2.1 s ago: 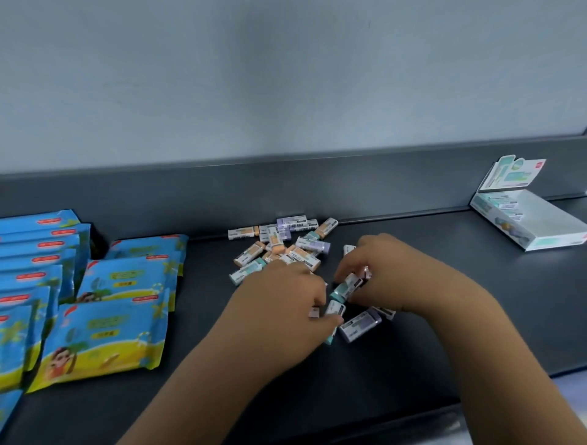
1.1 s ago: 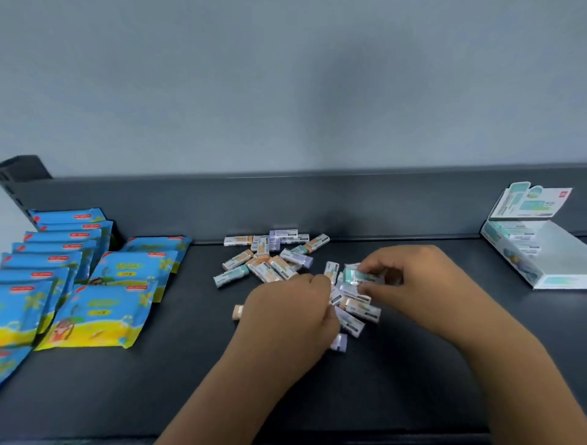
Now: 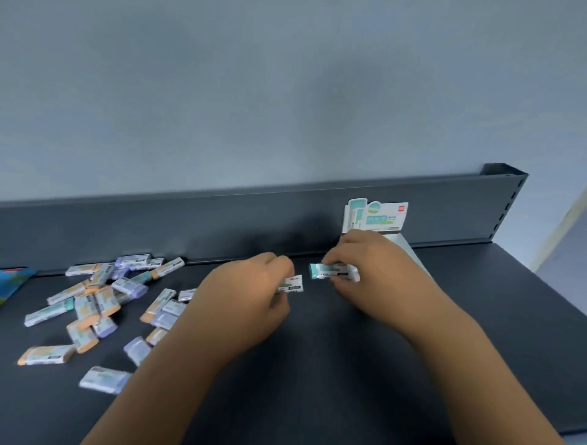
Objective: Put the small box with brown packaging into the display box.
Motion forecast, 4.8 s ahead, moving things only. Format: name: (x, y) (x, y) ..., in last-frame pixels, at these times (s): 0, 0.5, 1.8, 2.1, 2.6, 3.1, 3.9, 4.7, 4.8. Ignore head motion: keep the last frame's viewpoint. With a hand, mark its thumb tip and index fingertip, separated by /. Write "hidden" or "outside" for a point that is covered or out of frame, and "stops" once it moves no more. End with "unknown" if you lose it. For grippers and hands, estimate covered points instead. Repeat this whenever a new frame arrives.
small teal-and-white eraser box: (332, 272) (363, 260) hidden hidden hidden (369, 267) stops
small teal-and-white eraser box: (290, 284) (347, 266) (355, 267) (362, 267) (378, 278) (371, 276) stops
left hand: (280, 293)/(285, 283) (348, 271)/(350, 264) (361, 267)/(361, 261) (367, 267)/(366, 262) (374, 276)/(379, 271) (367, 268)/(361, 265) (379, 256)/(360, 251) (290, 291)/(247, 294) (273, 297)/(231, 299)
right hand: (335, 276)/(324, 270) (385, 251)/(379, 258) (364, 260)/(368, 257) (368, 264)/(372, 253) (407, 248)/(387, 244) (403, 254)/(383, 255) (396, 236)/(387, 236) (321, 292)/(321, 273) (301, 295)/(306, 281)

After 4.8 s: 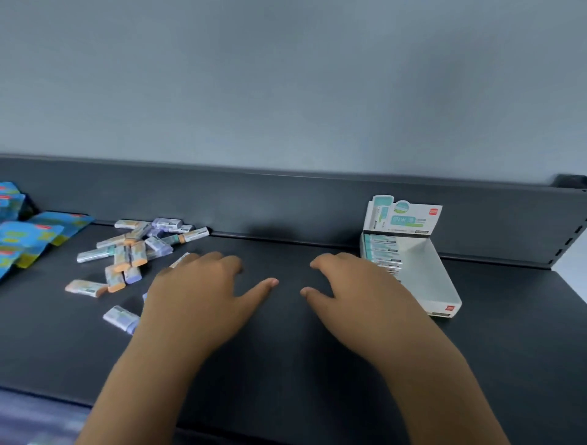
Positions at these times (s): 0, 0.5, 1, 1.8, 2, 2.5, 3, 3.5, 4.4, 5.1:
small teal-and-white eraser box: (95, 254) hidden hidden (63, 246) (62, 248) (41, 232) (26, 229) (44, 238) (57, 248) (56, 248)
small purple-and-white eraser box: (159, 246) (159, 246) (159, 246) (159, 246) (155, 247) (145, 250) (156, 240) (149, 242) (149, 242) (171, 240)
left hand: (275, 278)/(241, 273) (136, 273)/(118, 267) (113, 254)/(103, 254) (80, 253)/(89, 244) (89, 259)/(84, 251) (67, 244)/(68, 246) (58, 239)/(59, 238) (72, 245)/(70, 245) (82, 256)/(81, 252) (80, 255)/(73, 253)
right hand: (304, 282)/(314, 269) (171, 269)/(191, 256) (163, 252)/(179, 234) (115, 228)/(130, 220) (105, 229)/(119, 221) (129, 253)/(141, 258) (166, 256)/(173, 265) (209, 258)/(215, 256) (178, 267)/(177, 254) (139, 242)/(133, 235)

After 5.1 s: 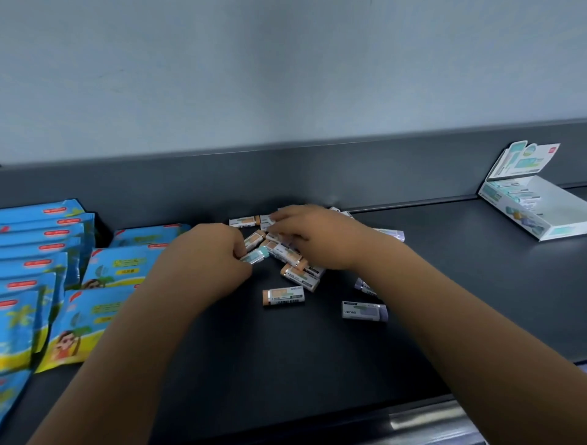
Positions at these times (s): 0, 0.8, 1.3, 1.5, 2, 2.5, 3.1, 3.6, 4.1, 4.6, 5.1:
small teal-and-white eraser box: (255, 256) (258, 262) (264, 261) (272, 262) (277, 260) (277, 259) (382, 240) (454, 231) (515, 216) (540, 194) (534, 191)
small teal-and-white eraser box: (310, 231) (310, 231) (310, 231) (310, 231) (314, 233) (315, 233) (421, 207) (485, 207) (573, 186) (566, 199) (542, 210)
left hand: (248, 263)/(240, 262) (253, 267)/(247, 264) (259, 266)/(255, 262) (267, 266)/(262, 264) (273, 265)/(267, 262) (274, 266)/(267, 264) (375, 249)/(372, 244) (449, 236)/(445, 236) (510, 223)/(509, 219) (535, 202)/(539, 201) (530, 198)/(534, 198)
right hand: (293, 235)/(270, 230) (352, 226)/(359, 225) (358, 232)/(354, 222) (355, 227)/(346, 218) (321, 232)/(314, 224) (319, 227)/(320, 221) (424, 205)/(417, 189) (489, 215)/(475, 191) (571, 194)/(557, 174) (565, 202)/(542, 202) (548, 210)/(537, 214)

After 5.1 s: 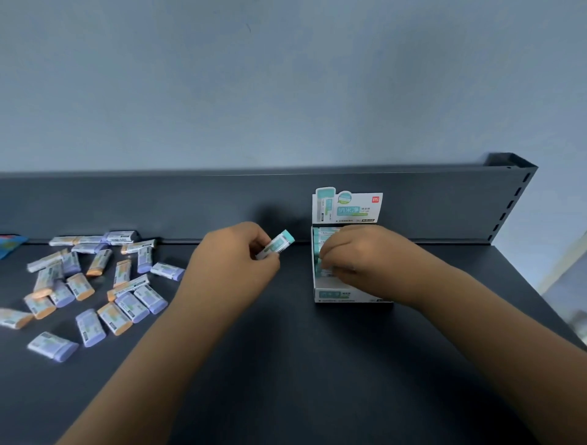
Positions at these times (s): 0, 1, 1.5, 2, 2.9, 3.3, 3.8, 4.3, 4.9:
small teal-and-white eraser box: (276, 245) (304, 234) (332, 241) (330, 257) (330, 252) hidden hidden hidden hidden
left hand: (270, 252)/(273, 252) (313, 247)/(305, 242) (323, 234)/(319, 242) (322, 272)/(322, 252) (321, 256)/(312, 249) (279, 250)/(263, 245) (196, 268)/(182, 266) (75, 280)/(75, 282) (48, 276)/(52, 275)
right hand: (339, 267)/(330, 270) (322, 238)/(318, 237) (341, 252)/(336, 233) (338, 270)/(337, 251) (338, 259)/(343, 247) (300, 269)/(312, 248) (231, 271)/(256, 257) (113, 276)/(140, 264) (115, 280)/(127, 263)

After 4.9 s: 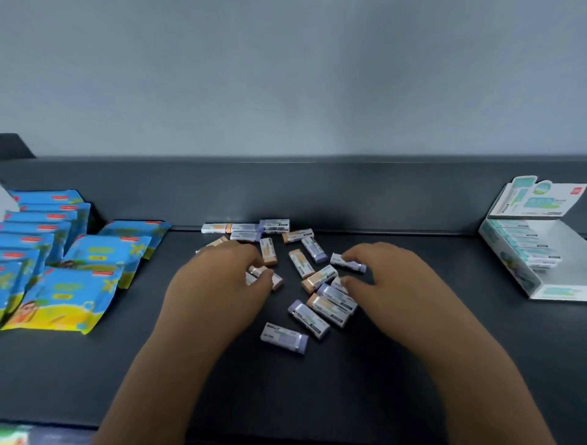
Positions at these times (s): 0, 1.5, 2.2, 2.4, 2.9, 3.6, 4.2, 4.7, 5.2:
small brown-and-white eraser box: (267, 276) (267, 269) (417, 262) (447, 264) (503, 249) (586, 221) (546, 231) (540, 235) (539, 236)
small brown-and-white eraser box: hidden (214, 261) (381, 284) (420, 270) (502, 265) outside outside outside outside
left hand: (267, 266)/(261, 265) (222, 267)/(227, 242) (385, 268)/(382, 255) (417, 280)/(416, 255) (492, 275)/(489, 257) (576, 244)/(571, 234) (565, 244)/(564, 240) (571, 248)/(566, 243) outside
right hand: (343, 272)/(338, 254) (265, 267)/(269, 268) (430, 271)/(426, 254) (459, 268)/(465, 254) (520, 258)/(525, 241) outside (566, 223)/(572, 234) (576, 235)/(567, 230) (570, 239)/(564, 235)

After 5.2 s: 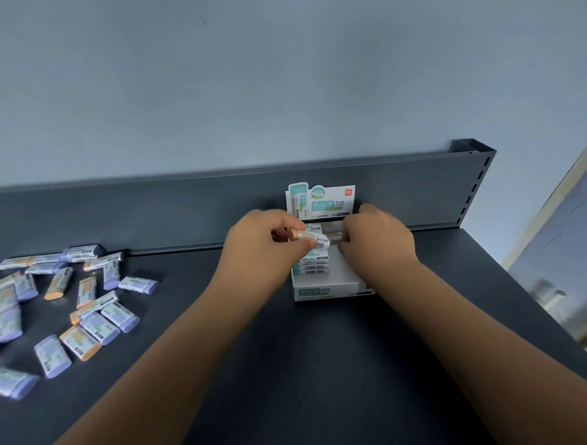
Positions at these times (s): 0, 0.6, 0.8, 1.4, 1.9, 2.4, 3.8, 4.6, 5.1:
small brown-and-white eraser box: (310, 239) (317, 227) (327, 220) (345, 223) (345, 225) (344, 218) (196, 262) hidden hidden
small brown-and-white eraser box: (80, 342) (80, 342) (80, 342) (80, 342) (80, 342) (80, 342) (80, 342) (66, 332) outside
left hand: (314, 239)/(309, 231) (320, 226)/(310, 217) (335, 220)/(328, 214) (333, 222)/(332, 218) (319, 225)/(321, 222) (336, 220)/(326, 221) (1, 343)/(12, 317) outside outside
right hand: (352, 236)/(351, 233) (347, 213)/(338, 214) (340, 221)/(332, 217) (358, 224)/(352, 219) (350, 226)/(344, 226) (353, 219)/(350, 220) (36, 325)/(73, 304) (50, 331)/(61, 350) outside

